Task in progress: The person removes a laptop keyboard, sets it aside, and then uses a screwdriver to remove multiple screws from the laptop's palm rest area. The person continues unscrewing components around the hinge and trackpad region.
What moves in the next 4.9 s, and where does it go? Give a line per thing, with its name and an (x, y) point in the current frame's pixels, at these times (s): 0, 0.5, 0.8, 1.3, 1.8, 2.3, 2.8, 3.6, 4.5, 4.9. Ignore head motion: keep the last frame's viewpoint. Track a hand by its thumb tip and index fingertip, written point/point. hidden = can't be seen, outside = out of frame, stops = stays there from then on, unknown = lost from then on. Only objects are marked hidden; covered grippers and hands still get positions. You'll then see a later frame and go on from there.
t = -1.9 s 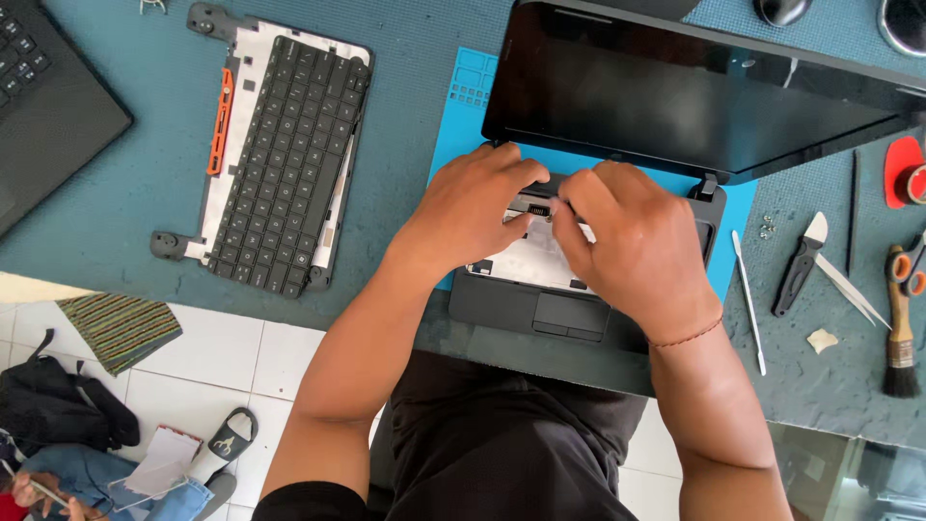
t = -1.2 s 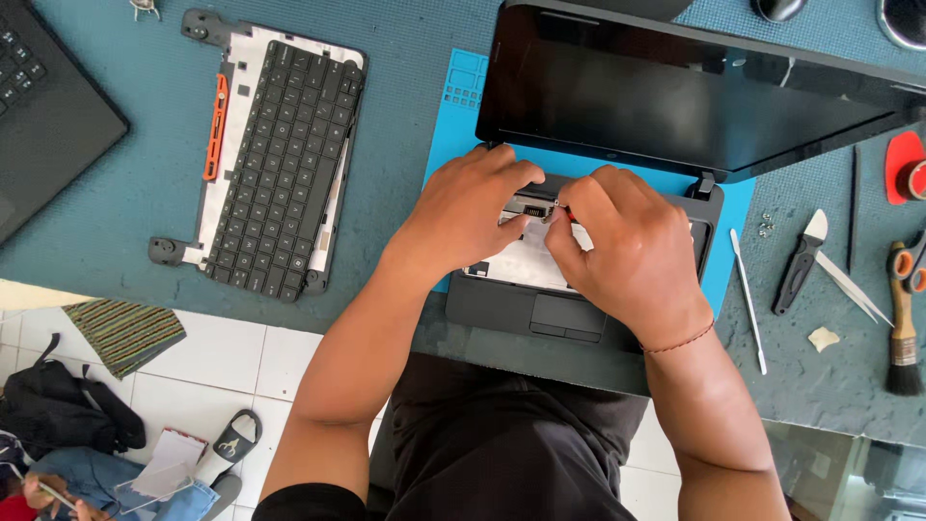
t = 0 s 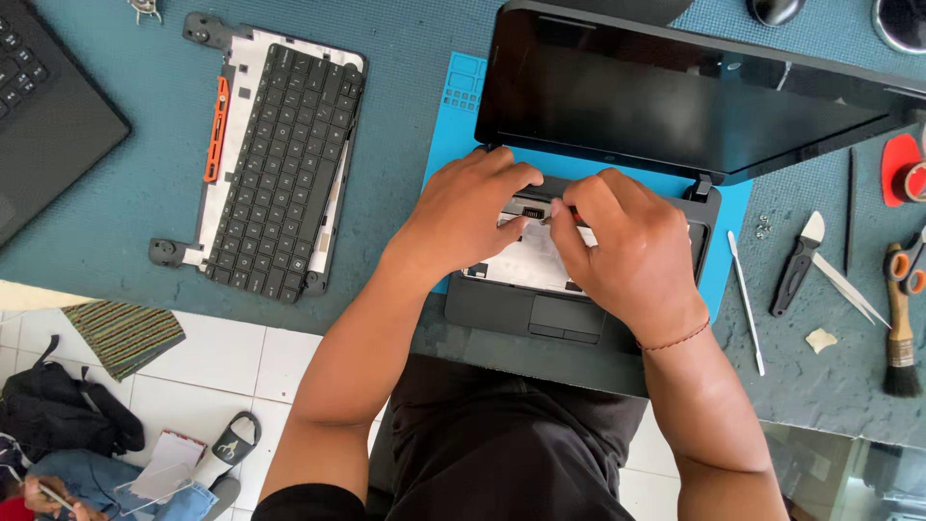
black and red screwdriver: (572, 214) (570, 210) (577, 211) (579, 212) (581, 210) (578, 211) (589, 207) (652, 187) (623, 203) (622, 204)
left hand: (519, 223)/(532, 181) (519, 223)/(532, 182) (519, 224)/(531, 182) (518, 223)/(532, 182) (519, 221)/(531, 182) (518, 223)/(531, 182) (517, 222)/(531, 182) (558, 210)/(549, 212) (573, 221)/(579, 190) (574, 218)/(580, 202)
right hand: (564, 200)/(575, 206) (565, 205)/(575, 206) (561, 200)/(582, 202) (569, 201)/(580, 205) (571, 200)/(579, 200) (570, 210)/(573, 197) (576, 199)/(587, 189) (669, 149)/(692, 160) (643, 193)/(667, 199) (642, 190)/(673, 193)

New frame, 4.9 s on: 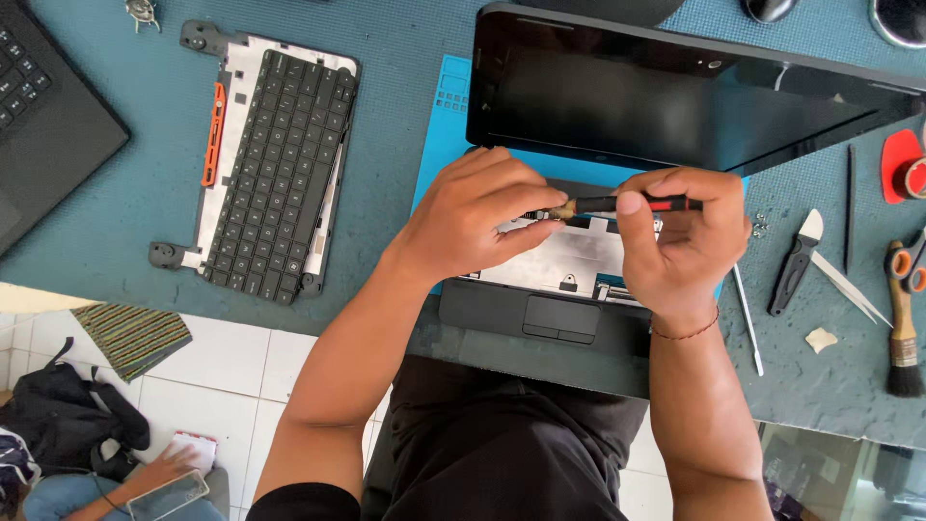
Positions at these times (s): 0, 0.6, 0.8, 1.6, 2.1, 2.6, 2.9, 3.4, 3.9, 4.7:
black and red screwdriver: (611, 204) (583, 206) (564, 218) (543, 199) (559, 204) (554, 211) (554, 210) (538, 214) (552, 213) (536, 215)
left hand: (562, 219)/(567, 203) (533, 230)/(531, 213) (489, 231)/(502, 210) (486, 256)/(518, 205) (487, 261)/(520, 209) (488, 258)/(524, 209) (493, 256)/(520, 210) (488, 247)/(511, 200) stops
right hand: (630, 190)/(661, 193) (580, 195)/(606, 193) (562, 206)/(576, 204) (535, 182)/(546, 183) (550, 189)/(562, 188) (543, 193)/(559, 195) (539, 193)/(554, 194) (528, 197)/(535, 206) (534, 200)/(558, 205) (539, 205)/(538, 209)

